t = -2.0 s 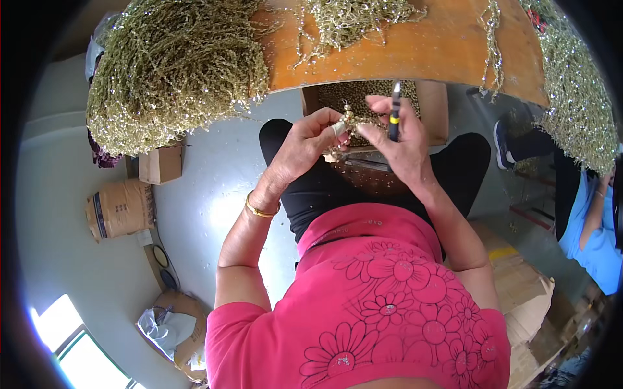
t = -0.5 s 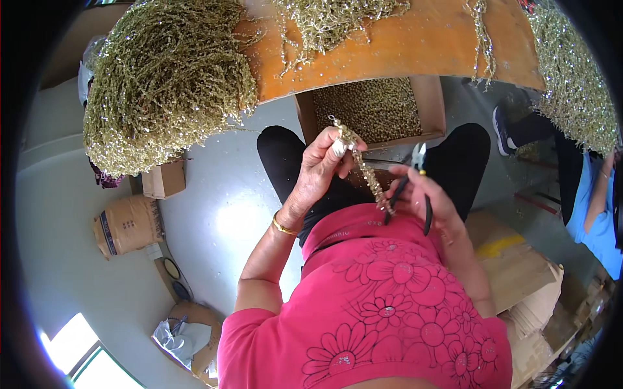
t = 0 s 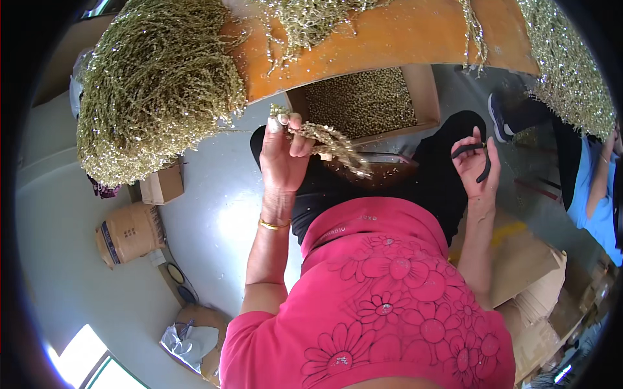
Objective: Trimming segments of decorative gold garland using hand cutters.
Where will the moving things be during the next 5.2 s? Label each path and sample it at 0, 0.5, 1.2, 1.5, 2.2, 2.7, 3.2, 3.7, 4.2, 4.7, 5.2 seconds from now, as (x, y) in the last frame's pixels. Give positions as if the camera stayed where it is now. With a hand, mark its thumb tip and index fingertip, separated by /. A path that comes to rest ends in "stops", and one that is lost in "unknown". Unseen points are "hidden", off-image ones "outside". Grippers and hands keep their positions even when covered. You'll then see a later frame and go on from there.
black and yellow hand cutters: (479, 152) (390, 178) (376, 145) (377, 141) (377, 130) (369, 142) (407, 94) (359, 116) (384, 102) (381, 94) (390, 86)
gold garland sprig: (321, 138) (326, 130) (329, 132) (331, 131) (334, 121) (332, 126) (330, 132) (336, 130) (346, 123) (351, 116) (355, 117)
left hand: (272, 122)/(284, 121) (314, 130)/(326, 130) (332, 140)/(338, 138) (332, 139)/(336, 136) (334, 133)/(338, 127) (328, 125)/(336, 131) (312, 131)/(334, 132) (334, 122)/(335, 117) (340, 128)/(342, 118) (344, 122)/(353, 122) (339, 118)/(344, 113)
right hand: (488, 139)/(473, 129) (388, 191)/(392, 167) (399, 164)/(397, 134) (403, 160)/(399, 124) (396, 136)/(400, 126) (371, 162)/(370, 167) (396, 110)/(383, 109) (355, 116)/(360, 101) (358, 125)/(365, 113) (359, 119)/(361, 107) (365, 111)/(366, 95)

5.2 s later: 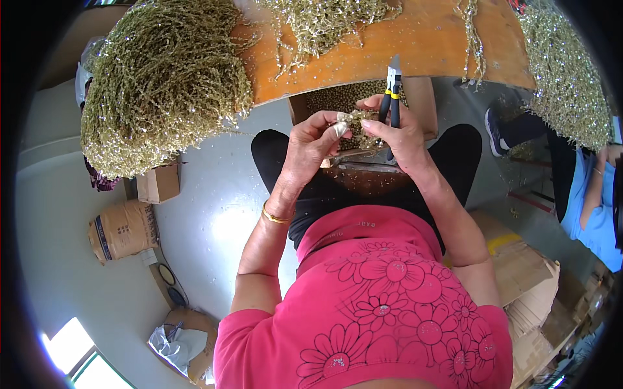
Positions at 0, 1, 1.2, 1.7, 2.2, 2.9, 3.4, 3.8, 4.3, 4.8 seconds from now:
black and yellow hand cutters: (391, 95) (377, 98) (380, 96) (383, 94) (381, 94) (399, 128) (478, 120) (518, 87) (515, 76) (561, 159)
gold garland sprig: (356, 124) (357, 134) (360, 133) (366, 145) (369, 142) (344, 126) (421, 112) (498, 26) (499, 35) (520, 39)
left hand: (341, 124)/(346, 120) (334, 112)/(341, 117) (336, 112)/(347, 122) (342, 127)/(347, 133) (337, 128)/(342, 142) (292, 90)/(296, 97) (360, 99)/(355, 98) outside (495, 43)/(498, 35) (502, 53)/(508, 39)
right hand: (367, 118)/(368, 104) (363, 118)/(361, 108) (365, 116)/(360, 110) (371, 114)/(365, 108) (371, 115)/(365, 111) (395, 155)/(385, 148) (466, 139)/(460, 129) (507, 78)/(505, 77) (513, 66)/(507, 71) (565, 152)/(565, 139)

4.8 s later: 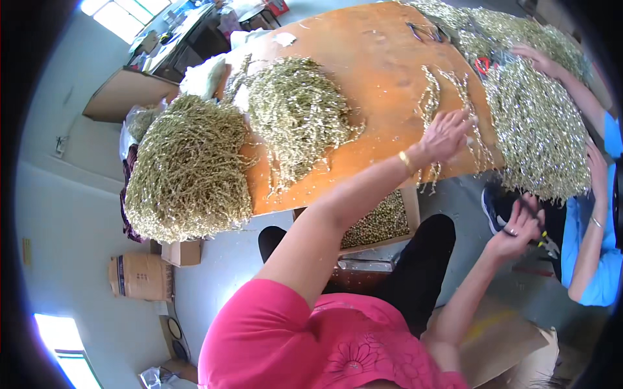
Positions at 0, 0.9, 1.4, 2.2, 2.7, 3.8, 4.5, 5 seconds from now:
black and yellow hand cutters: (533, 231) (401, 256) (391, 262) (391, 261) (391, 261) (366, 232) (380, 222) (378, 231)
gold garland sprig: hidden hidden hidden (283, 175) (265, 167) (342, 270) (345, 264) (344, 250)
left hand: (468, 140)/(473, 122) (292, 73)/(297, 67) (286, 56)/(284, 54) (295, 195)/(298, 180) (259, 160)/(257, 161) (334, 267)/(340, 263) (345, 256)/(353, 253) (338, 245)/(342, 240)
right hand: (536, 224)/(538, 208) (397, 254)/(391, 254) (395, 250)/(388, 251) (396, 249)/(388, 249) (396, 249)/(388, 249) (346, 253)/(348, 241) (353, 244)/(358, 231) (352, 248)/(357, 241)

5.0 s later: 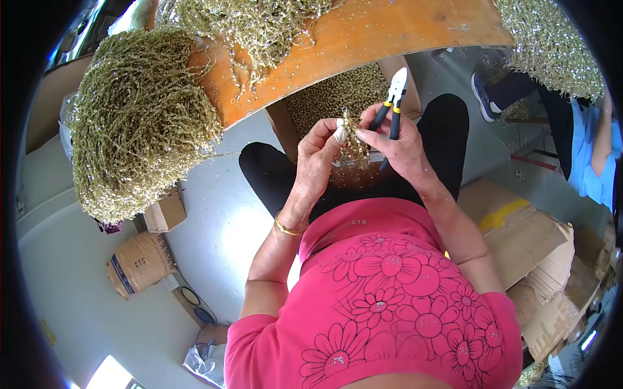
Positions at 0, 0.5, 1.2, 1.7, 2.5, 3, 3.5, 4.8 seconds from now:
black and yellow hand cutters: (391, 107) (387, 113) (373, 117) (380, 103) (376, 106) (368, 120) (391, 100) (404, 117)
gold garland sprig: (352, 139) (351, 126) (351, 132) (354, 144) (352, 150) (346, 137) (343, 117) (284, 117)
left hand: (344, 134)/(346, 127) (345, 131)/(344, 125) (347, 139)/(342, 134) (344, 141)/(349, 137) (344, 139)/(353, 142) (339, 127)/(349, 132) (299, 114)/(308, 123) (244, 83)/(272, 85)
right hand: (362, 134)/(366, 123) (363, 128)/(369, 118) (360, 133)/(362, 117) (364, 133)/(360, 122) (363, 140)/(358, 126) (362, 128)/(362, 112) (373, 113)/(373, 105) (390, 114)/(384, 110)

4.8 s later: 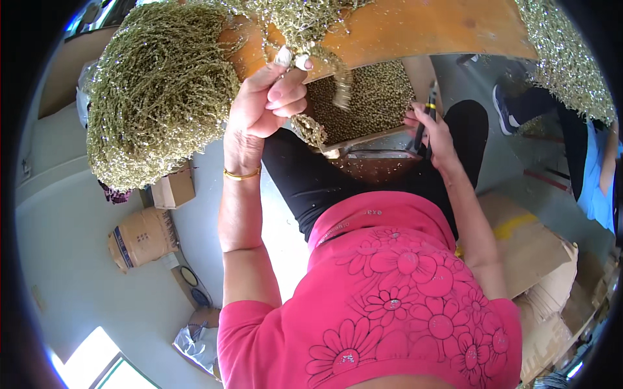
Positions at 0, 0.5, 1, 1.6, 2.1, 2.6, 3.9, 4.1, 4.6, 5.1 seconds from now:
black and yellow hand cutters: (427, 117) (367, 97) (385, 87) (413, 121) (388, 146) (385, 146) (401, 157) (401, 160) (398, 161) (394, 160)
gold garland sprig: (316, 97) (304, 78) (326, 100) (341, 112) (341, 117) (340, 118) (363, 135) (363, 131) stops
left hand: (279, 60)/(308, 65) (256, 19)/(281, 15) (305, 79)/(317, 73) (335, 115)/(335, 100) (338, 119)/(339, 102) (338, 119)/(340, 105) (362, 151)/(365, 145) (358, 142)/(362, 137) (353, 134)/(359, 130) (358, 137)/(362, 134)
right hand: (415, 111)/(408, 108) (352, 117)/(342, 94) (368, 105)/(361, 89) (398, 137)/(397, 115) (388, 166)/(371, 147) (386, 165)/(369, 148) (397, 168)/(385, 164) (397, 170)/(383, 165) (399, 170)/(381, 166) (393, 171)/(378, 168)

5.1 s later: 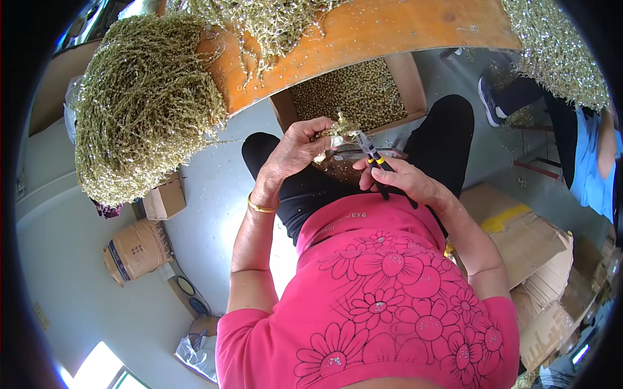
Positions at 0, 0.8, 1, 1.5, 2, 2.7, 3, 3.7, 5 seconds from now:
black and yellow hand cutters: (376, 160) (414, 117) (423, 106) (375, 105) (381, 111) (381, 142) (381, 138) (381, 123) (382, 127)
gold garland sprig: (341, 130) (332, 130) (334, 120) (347, 132) (355, 135) (340, 116) (339, 118) (341, 117) (344, 111)
left hand: (338, 139)/(342, 136) (327, 139)/(332, 134) (333, 129)/(336, 119) (337, 130)/(347, 140) (335, 131)/(352, 127) (343, 127)/(349, 127) (340, 132)/(343, 126) (333, 132)/(338, 121) (334, 124)/(337, 117)
right hand: (374, 172)/(360, 169) (417, 126)/(415, 122) (403, 118)/(403, 106) (354, 128)/(357, 114) (367, 128)/(364, 127) (378, 157)/(384, 136) (387, 149)/(391, 127) (397, 135)/(392, 109) (381, 134)/(394, 130)

